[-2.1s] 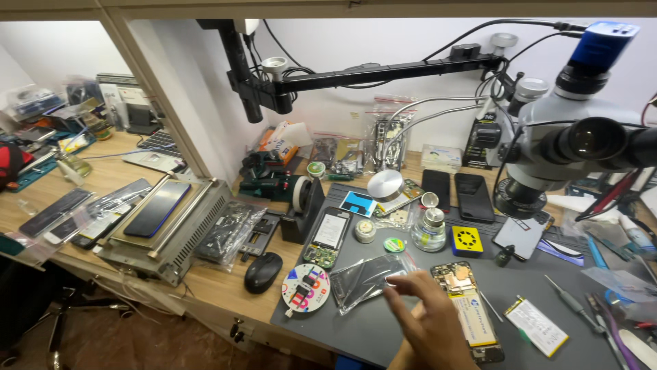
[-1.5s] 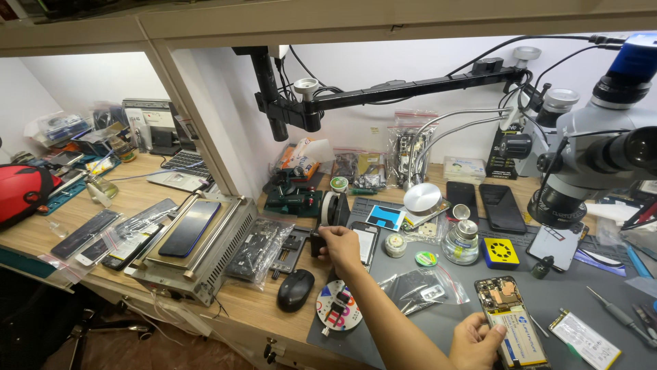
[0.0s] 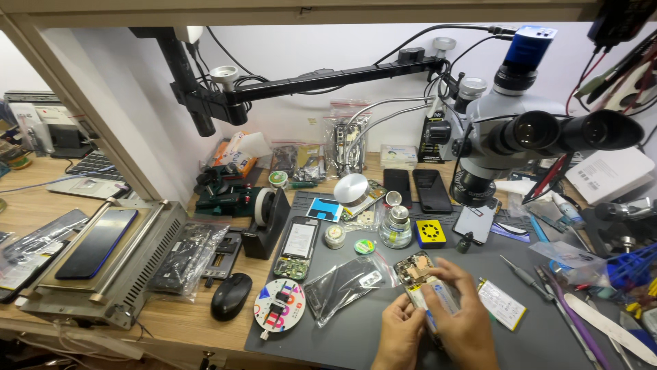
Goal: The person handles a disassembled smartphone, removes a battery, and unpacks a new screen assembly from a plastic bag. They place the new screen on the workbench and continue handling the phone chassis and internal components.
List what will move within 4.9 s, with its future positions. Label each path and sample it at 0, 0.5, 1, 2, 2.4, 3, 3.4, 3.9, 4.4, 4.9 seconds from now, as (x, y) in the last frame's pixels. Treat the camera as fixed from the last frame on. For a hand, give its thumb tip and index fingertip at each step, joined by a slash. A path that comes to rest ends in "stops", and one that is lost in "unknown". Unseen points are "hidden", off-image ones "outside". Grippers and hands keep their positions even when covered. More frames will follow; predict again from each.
left hand: (429, 307)/(428, 289) (422, 302)/(426, 293) (421, 301)/(426, 291) (426, 306)/(431, 289) (429, 303)/(435, 289) (418, 303)/(421, 288) (413, 300)/(418, 294) (413, 299)/(420, 292) (415, 297)/(421, 285) (423, 305)/(419, 285)
right hand: (426, 288)/(438, 261) (430, 320)/(462, 268) (474, 297)/(472, 296) (434, 309)/(431, 311) (433, 308)/(432, 314) (426, 308)/(431, 320) (425, 314)/(448, 293) (424, 308)/(439, 292) (439, 310)/(442, 284) (446, 309)/(453, 283)

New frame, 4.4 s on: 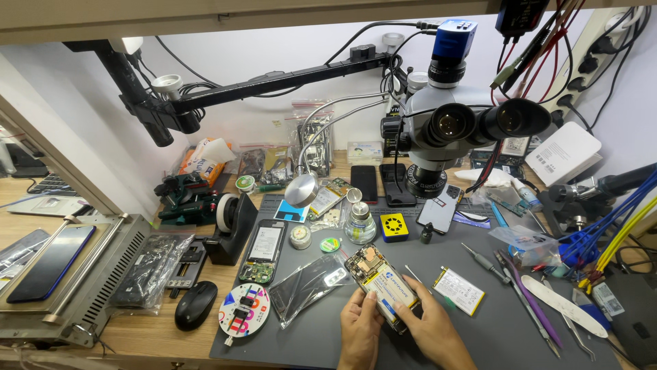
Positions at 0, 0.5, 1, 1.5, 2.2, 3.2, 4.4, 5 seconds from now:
left hand: (374, 292)/(380, 280) (381, 299)/(379, 279) (387, 304)/(383, 279) (391, 306)/(391, 279) (385, 300)/(390, 279) (386, 303)/(384, 281) (381, 297)/(382, 285) (380, 296)/(385, 284)
right hand: (397, 303)/(402, 277) (401, 302)/(406, 275) (391, 302)/(387, 290) (388, 300)/(387, 291) (387, 293)/(392, 295) (409, 299)/(423, 256) (386, 310)/(423, 260) (390, 307)/(421, 261)

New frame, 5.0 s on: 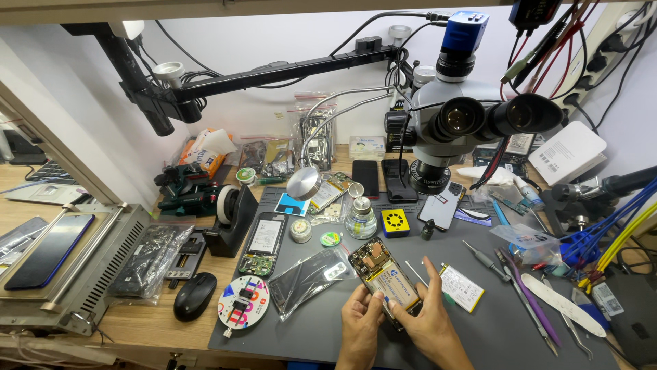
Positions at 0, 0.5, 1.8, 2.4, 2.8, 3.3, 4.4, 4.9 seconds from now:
left hand: (381, 292)/(386, 280) (384, 293)/(390, 285) (381, 289)/(388, 282) (380, 290)/(388, 284) (378, 289)/(386, 289) (379, 289)/(387, 289) (367, 288)/(375, 284) (368, 287)/(378, 281)
right hand: (391, 303)/(423, 258) (391, 303)/(424, 258) (397, 301)/(393, 297) (393, 304)/(391, 269) (392, 304)/(385, 269) (386, 299)/(388, 268) (382, 301)/(405, 266) (390, 305)/(394, 273)

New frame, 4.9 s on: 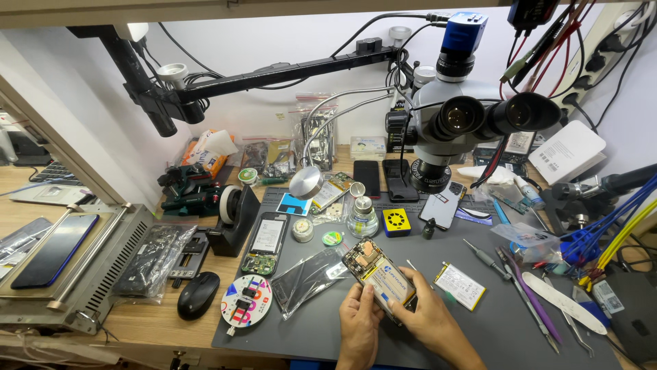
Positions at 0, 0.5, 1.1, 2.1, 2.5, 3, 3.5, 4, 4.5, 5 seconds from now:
opened smartphone with exposed battery: (383, 281) (386, 282) (389, 287) (392, 290) (400, 293) (399, 293) (399, 293) (399, 290) (405, 287) (410, 285)
left hand: (370, 285)/(380, 279) (380, 289)/(379, 280) (382, 287)/(384, 277) (381, 290)/(388, 279) (396, 295)/(398, 288) (398, 299)/(398, 290) (396, 298)/(398, 289) (393, 294)/(393, 284) unknown
right hand: (391, 303)/(395, 271) (391, 304)/(400, 273) (405, 291)/(401, 283) (413, 292)/(402, 286) (411, 282)/(412, 273) (413, 279)/(412, 282) (413, 276)/(410, 279) (395, 278)/(408, 266) (222, 245)/(231, 238) (209, 226)/(211, 230)

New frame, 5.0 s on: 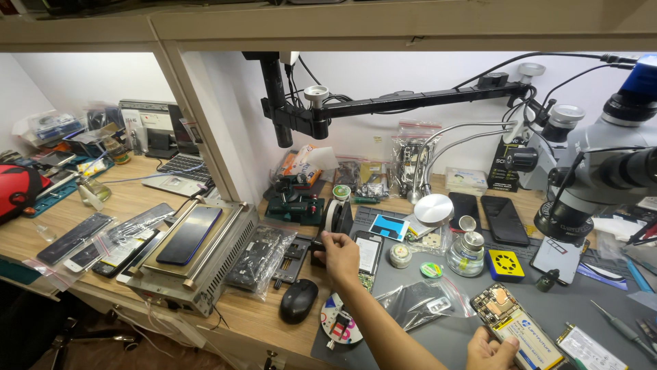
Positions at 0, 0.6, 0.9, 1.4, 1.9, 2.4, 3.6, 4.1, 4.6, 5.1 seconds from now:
opened smartphone with exposed battery: (518, 332) (523, 336) (514, 334) (511, 322) (547, 351) (513, 322) (514, 314) (518, 314) (519, 316) (522, 319)
left hand: (514, 335)/(508, 325) (515, 334)/(511, 326) (507, 334)/(504, 325) (506, 332)/(498, 327) (501, 323)/(528, 330) (503, 322)/(499, 305) (512, 327)/(504, 298) (517, 328)/(510, 297) (520, 329)/(514, 296) (523, 329)/(517, 300)
right hand: (323, 232)/(322, 236) (321, 246)/(321, 256) (324, 262)/(330, 265) (557, 348)/(601, 338) (580, 330)/(601, 296) (575, 312)/(568, 311) (511, 305)/(525, 297) (510, 302)/(525, 297) (510, 304)/(528, 299) (508, 320)/(537, 289)

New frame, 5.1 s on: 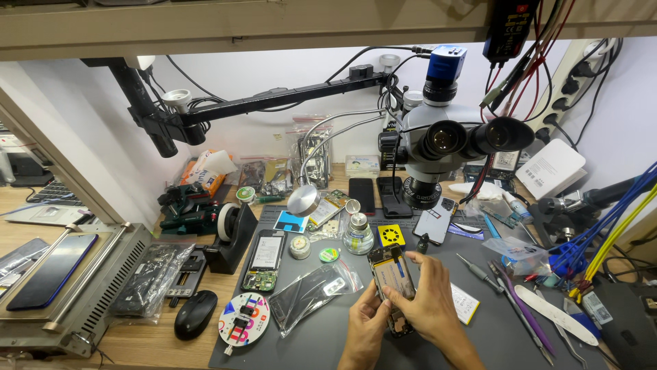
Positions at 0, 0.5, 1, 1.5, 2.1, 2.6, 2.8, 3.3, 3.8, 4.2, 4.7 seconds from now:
opened smartphone with exposed battery: (395, 288) (402, 294) (398, 302) (403, 305) (399, 308) (402, 317) (403, 318) (396, 313) (397, 314) (386, 308) (386, 309)
left hand: (392, 298)/(390, 272) (397, 302)/(396, 275) (381, 290)/(393, 291) (368, 284)/(393, 285) (390, 302)/(379, 279) (396, 312)/(396, 290) (397, 313)/(399, 290) (386, 308)/(385, 287) (386, 313)/(382, 288) (375, 314)/(369, 286) (375, 312)/(372, 287)
right hand: (387, 291)/(408, 258) (388, 276)/(402, 259) (404, 267)/(400, 278) (415, 279)/(413, 261) (416, 317)/(414, 308) (415, 299)/(414, 295) (416, 298)/(416, 300) (442, 300)/(444, 289) (467, 315)/(474, 299) (421, 287)/(418, 282) (408, 276)/(410, 280)

